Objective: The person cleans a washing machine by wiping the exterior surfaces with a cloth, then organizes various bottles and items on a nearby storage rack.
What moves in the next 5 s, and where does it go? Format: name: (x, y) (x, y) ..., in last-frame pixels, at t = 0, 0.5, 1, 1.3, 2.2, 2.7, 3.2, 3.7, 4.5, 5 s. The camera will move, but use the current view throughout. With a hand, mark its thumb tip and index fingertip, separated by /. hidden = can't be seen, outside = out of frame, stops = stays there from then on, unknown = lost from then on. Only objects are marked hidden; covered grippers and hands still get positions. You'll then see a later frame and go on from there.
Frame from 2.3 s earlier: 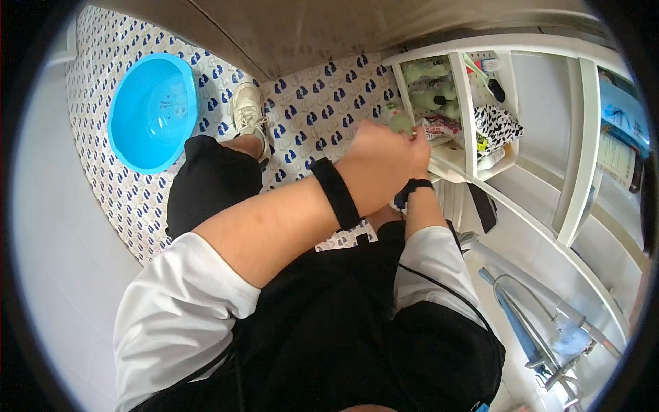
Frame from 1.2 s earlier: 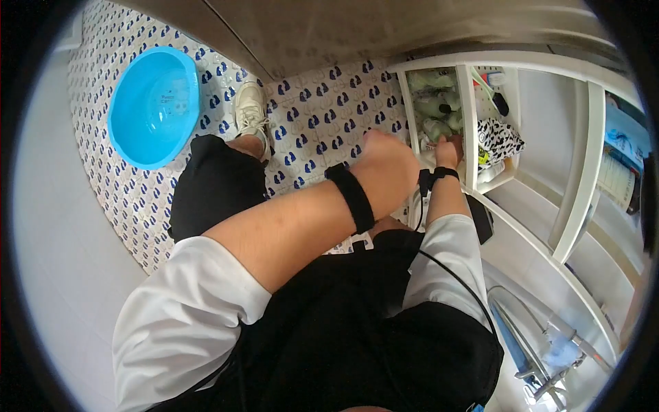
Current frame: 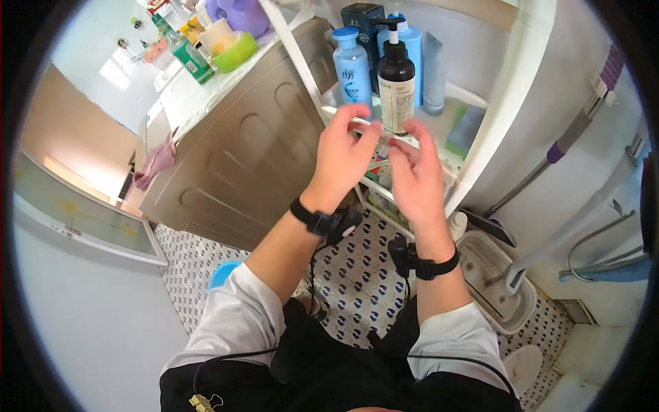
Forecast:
dark brown pump bottle: (396, 88) (390, 80) (315, 199) (328, 234) (360, 274) (371, 287) stops
light blue bottle with blue cap: (352, 72) (352, 72) (352, 72) (352, 72) (352, 72) (352, 72) (352, 68) (346, 196) (335, 261) (343, 286)
left hand: (380, 127)/(368, 112) (411, 96)/(381, 80) (336, 224)/(311, 166) (296, 253)/(273, 201) (361, 280)/(360, 275) (367, 280)/(365, 270) (365, 75)/(328, 57) (364, 223)/(316, 139) (322, 272)/(317, 252) (336, 290)/(334, 282)
right hand: (395, 147)/(408, 123) (393, 135)/(419, 100) (314, 228)/(328, 163) (323, 256)/(330, 222) (371, 277)/(370, 272) (373, 267)/(375, 261) (365, 151)/(379, 111) (346, 197)/(362, 146) (357, 268)/(347, 241) (366, 241)/(366, 229)

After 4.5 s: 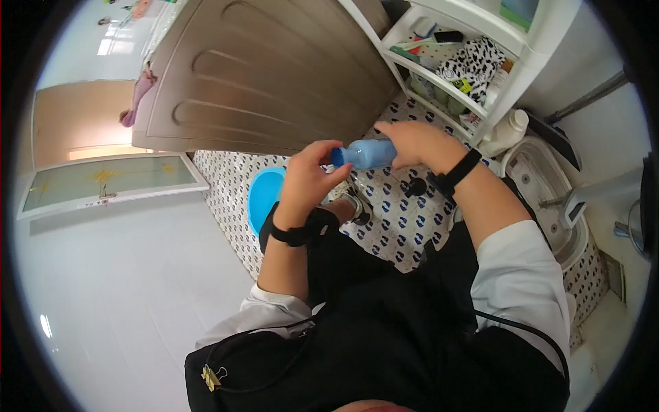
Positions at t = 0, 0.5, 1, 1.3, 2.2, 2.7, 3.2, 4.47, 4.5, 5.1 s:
light blue bottle with blue cap: (366, 154) (382, 185) (386, 193) stops
large blue pump bottle: outside outside outside outside outside (244, 0) (317, 134) (376, 168) (378, 169) hidden
left hand: (349, 168)/(342, 145) (375, 190)/(373, 180) (382, 172)/(377, 164) outside outside (117, 48)/(99, 39) (276, 123)/(252, 99) (378, 167)/(359, 143) (379, 165)/(361, 139) (378, 124)/(375, 118)
right hand: (395, 163)/(382, 131) (404, 131)/(405, 117) (396, 118)/(401, 103) (352, 75)/(350, 64) (404, 30)/(403, 32) (311, 72)/outside (345, 159)/(340, 117) (404, 136)/(411, 118) (406, 135)/(412, 117) unknown

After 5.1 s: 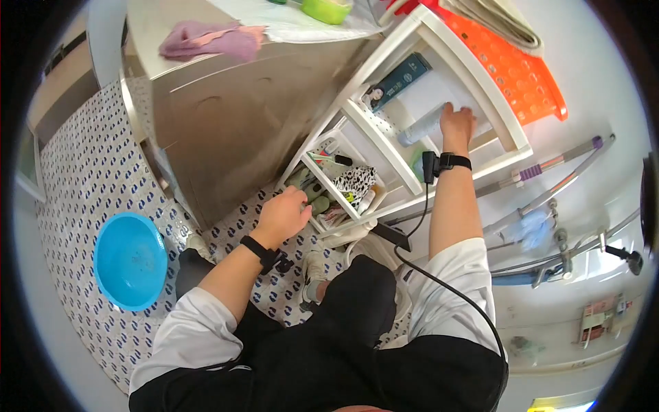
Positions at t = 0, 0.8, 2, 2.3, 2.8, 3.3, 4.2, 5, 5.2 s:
pale blue tube: (423, 125) (342, 201) hidden hidden hidden hidden hidden hidden hidden
dark teal box: (396, 82) (396, 82) (396, 82) (396, 82) (398, 83) (399, 105) (299, 230) (306, 228) (308, 227)
left hand: (309, 208)/(303, 203) (264, 190)/(258, 188) (269, 225)/(261, 219) (292, 226)/(284, 222) (310, 224)/(308, 222) (296, 220)/(293, 217) (264, 217)/(255, 209) (288, 223)/(278, 216) (296, 228)/(290, 217)
right hand: (450, 107)/(457, 110) (369, 180)/(372, 182) (266, 260)/(268, 255) (300, 218)/(303, 214) (416, 74)/(440, 60) (411, 116)/(431, 116) (299, 230)/(313, 219) (281, 243)/(290, 237) (303, 238)/(317, 232)

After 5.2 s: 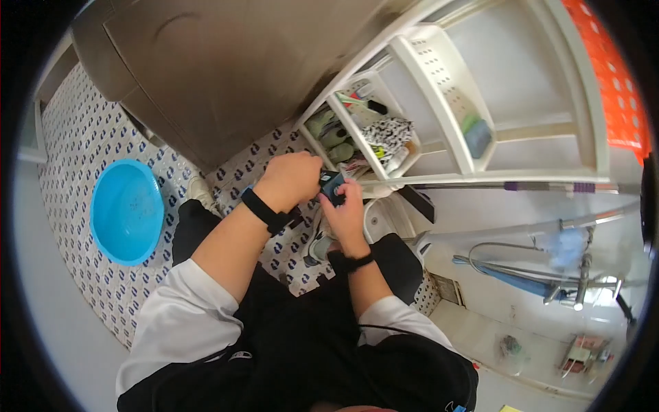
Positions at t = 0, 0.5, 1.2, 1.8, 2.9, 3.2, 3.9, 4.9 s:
large blue pump bottle: (251, 193) (251, 193) (251, 193) (251, 193) hidden hidden (264, 181) (459, 121)
dark teal box: (331, 185) (440, 200) (498, 72) (468, 34) (460, 32) stops
left hand: (316, 187)/(311, 172) (367, 191)/(373, 149) (338, 129)/(330, 112) (353, 135)/(347, 124) (232, 79)/(243, 85) (244, 94)/(244, 104) (255, 150)/(254, 119) (367, 141)/(371, 130)
right hand: (323, 197)/(341, 193) (470, 213)/(506, 207) (499, 81)/(538, 93) (482, 32)/(505, 30) (276, 206)/(281, 196) (252, 198)/(265, 188) (278, 177)/(287, 176) (495, 87)/(488, 88)

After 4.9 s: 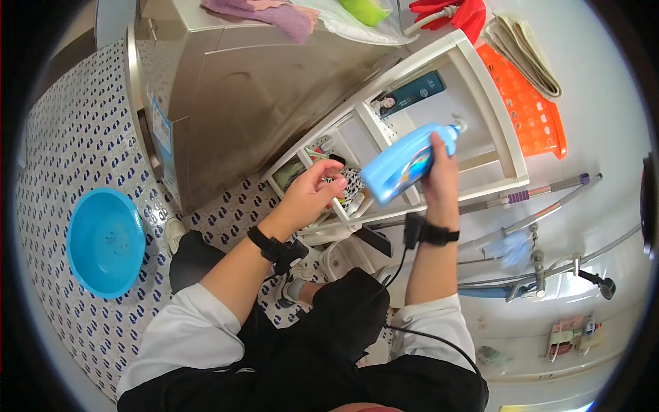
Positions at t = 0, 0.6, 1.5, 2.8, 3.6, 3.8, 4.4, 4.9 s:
large blue pump bottle: (406, 163) (424, 124) (411, 122) stops
left hand: (341, 181)/(342, 174) (327, 166)/(320, 176) (279, 139)/(271, 147) (297, 181)/(282, 179) (307, 195)/(295, 196) (304, 209)/(307, 198) (292, 230)/(294, 216) (302, 235)/(305, 228)
right hand: (432, 134)/(427, 135) (437, 107)/(447, 119) (307, 228)/(313, 216) (300, 199)/(301, 199) (313, 203)/(314, 208) (320, 202)/(317, 201) (296, 219)/(299, 221) (297, 212)/(299, 212)

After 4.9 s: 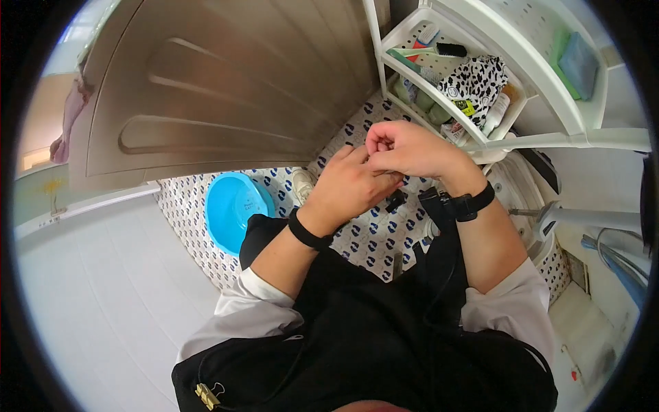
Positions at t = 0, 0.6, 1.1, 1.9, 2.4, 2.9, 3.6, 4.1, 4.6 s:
left hand: (393, 187)/(397, 176) (394, 186)/(395, 178) (398, 200)/(399, 193) (405, 208)/(401, 204) (406, 214)/(389, 213) (409, 215)/(392, 214) (390, 155)/(377, 107) (393, 145)/(361, 97) (288, 106)/(329, 93)
right hand: (369, 162)/(377, 158) (376, 157)/(380, 156) (382, 165)/(373, 166) (383, 161)/(374, 162) (382, 175)/(371, 174) (384, 179)/(377, 177) (419, 107)/(429, 90) (398, 143)/(406, 98) (386, 145)/(400, 99)

